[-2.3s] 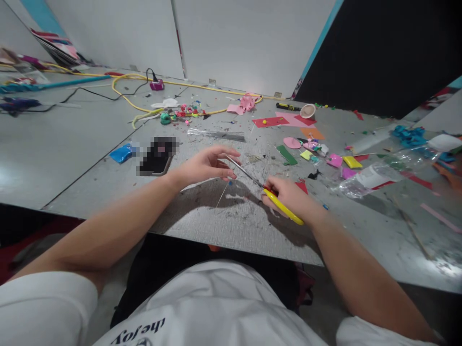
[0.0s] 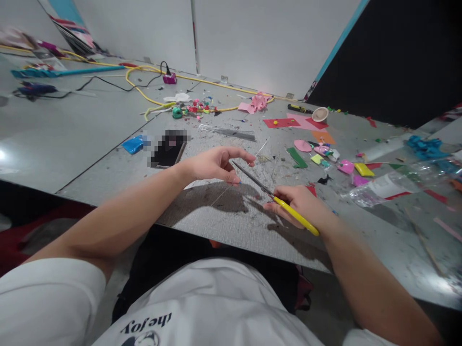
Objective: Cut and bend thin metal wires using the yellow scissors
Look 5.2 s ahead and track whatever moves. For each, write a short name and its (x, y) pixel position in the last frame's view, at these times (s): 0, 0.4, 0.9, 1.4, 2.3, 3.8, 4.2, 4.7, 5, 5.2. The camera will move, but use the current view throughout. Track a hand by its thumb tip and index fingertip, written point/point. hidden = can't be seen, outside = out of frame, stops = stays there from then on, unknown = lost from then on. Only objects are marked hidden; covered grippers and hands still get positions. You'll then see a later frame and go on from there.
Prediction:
yellow and red scissors: (274, 198) (273, 199) (265, 199) (264, 198) (265, 208) (268, 208) (269, 206) (268, 206) (265, 206) (265, 209)
thin metal wire: (231, 182) (231, 182) (230, 172) (224, 181) (233, 185) (241, 182) (247, 182) stops
left hand: (239, 187)/(255, 163) (240, 185)/(255, 162) (233, 169)/(253, 152) (235, 181)/(261, 160) (234, 193)/(265, 167) (244, 189)/(261, 176) (241, 194)/(263, 174) (236, 202)/(256, 181) (239, 205)/(258, 184) (243, 202)/(257, 187)
right hand: (262, 206)/(281, 208) (260, 207)/(280, 210) (250, 205)/(262, 210) (254, 207)/(254, 208) (268, 225)/(244, 220) (251, 230)/(249, 201) (250, 229)/(257, 200) (255, 229)/(258, 203) (249, 230)/(260, 201) (249, 232)/(264, 204)

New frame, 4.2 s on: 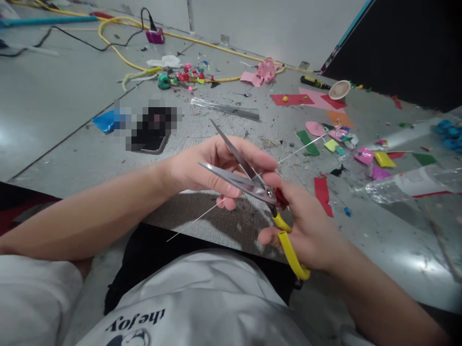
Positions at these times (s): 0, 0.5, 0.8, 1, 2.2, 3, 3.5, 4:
yellow and red scissors: (274, 207) (274, 208) (269, 206) (269, 209) (271, 207) (280, 194) (299, 174) (293, 162)
thin metal wire: (249, 181) (248, 182) (250, 187) (250, 187) (250, 187) (219, 190) (223, 176) (226, 172)
left hand: (240, 199)/(273, 168) (231, 210)/(263, 178) (236, 217)/(264, 184) (242, 218)/(262, 189) (241, 200)/(278, 169) (246, 198)/(269, 160) (250, 169)/(258, 152) (249, 153)/(248, 142)
right hand: (250, 235)/(259, 197) (255, 240)/(261, 201) (247, 237)/(263, 199) (247, 238)/(268, 203) (250, 230)/(272, 204) (265, 202)/(278, 209) (274, 181)/(289, 188) (295, 168)/(301, 169)

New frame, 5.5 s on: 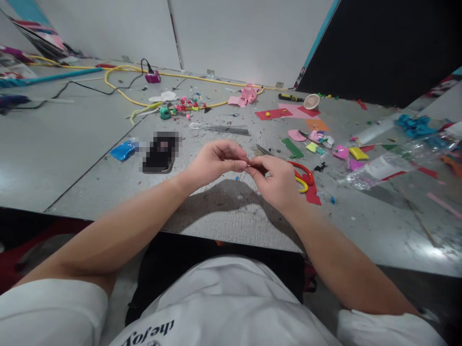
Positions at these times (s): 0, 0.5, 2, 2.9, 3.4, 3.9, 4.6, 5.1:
thin metal wire: (245, 170) (245, 169) (254, 169) (254, 167) (251, 169) (251, 165) (250, 166) (242, 165)
left hand: (251, 167)/(244, 159) (248, 171)/(243, 161) (224, 149)/(221, 148) (212, 159)/(211, 160) (213, 159)/(210, 163) (212, 159)/(212, 159) (223, 140)/(222, 144) (243, 163)/(241, 161)
right hand: (248, 167)/(247, 167) (242, 177)/(238, 180) (250, 175)/(249, 170) (254, 174)/(250, 168) (251, 174)/(249, 172) (250, 175)/(248, 173) (248, 173)/(245, 167) (243, 169)/(240, 165)

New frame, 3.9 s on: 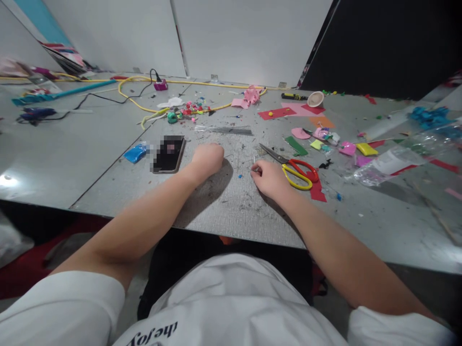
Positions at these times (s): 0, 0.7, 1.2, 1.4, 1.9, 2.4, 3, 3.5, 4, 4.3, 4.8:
yellow and red scissors: (291, 168) (291, 168) (291, 168) (291, 168) (291, 168) (278, 158) (282, 162) (286, 166) (291, 157) (289, 158) (281, 167)
thin metal wire: (254, 164) (253, 165) (245, 164) (244, 166) (244, 168) (236, 157) stops
left hand: (217, 159)/(216, 159) (226, 140)/(225, 144) (245, 161)/(243, 160) (244, 162)/(243, 162) (246, 164)/(243, 163) (239, 159)/(237, 154) (238, 156)/(241, 150) (232, 154)/(233, 151) (236, 157)/(241, 149) (235, 152)/(240, 144) (233, 153)/(240, 148)
right hand: (253, 173)/(251, 172) (251, 172)/(249, 166) (246, 167)/(243, 163) (247, 171)/(243, 170) (246, 175)/(245, 172) (273, 165)/(278, 160) (276, 164)/(279, 160) (287, 175)/(291, 170) (279, 162)/(291, 165) (280, 159)/(287, 169) (271, 176)/(276, 179)

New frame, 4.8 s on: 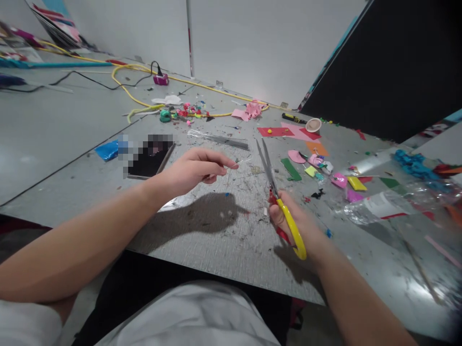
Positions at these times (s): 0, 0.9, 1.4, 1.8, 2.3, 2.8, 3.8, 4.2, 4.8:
yellow and red scissors: (279, 202) (270, 204) stops
thin metal wire: (228, 175) (228, 177) (233, 171) (231, 172) (234, 168) stops
left hand: (226, 173)/(235, 169) (230, 174)/(237, 169) (230, 174)/(237, 170) (229, 174)/(236, 169) (229, 177)/(242, 167) stops
right hand: (264, 206)/(269, 208) (254, 208)/(266, 213) stops

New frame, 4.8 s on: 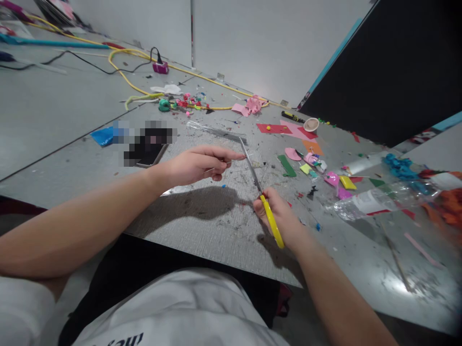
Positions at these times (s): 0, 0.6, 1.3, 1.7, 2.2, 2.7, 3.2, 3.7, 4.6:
yellow and red scissors: (262, 196) (262, 196) (263, 197) (264, 198) (272, 190) (261, 194) (260, 195) (258, 197) (235, 129)
thin metal wire: (233, 161) (233, 161) (234, 163) (233, 164) (231, 159) (220, 140) (210, 143) (213, 142) hidden
left hand: (226, 169)/(242, 159) (226, 168)/(243, 159) (228, 170)/(243, 160) (229, 170)/(240, 168) (226, 166)/(238, 164) (220, 147)/(228, 140) (215, 136)/(217, 121) (219, 141)/(219, 140) (218, 145)/(218, 144)
right hand: (250, 201)/(261, 205) (250, 203)/(259, 206) (251, 199)/(261, 211) (254, 199)/(263, 213) (260, 188)/(270, 204) (255, 197)/(267, 205) (256, 200)/(266, 206) (254, 202)/(263, 207) (236, 140)/(240, 134)

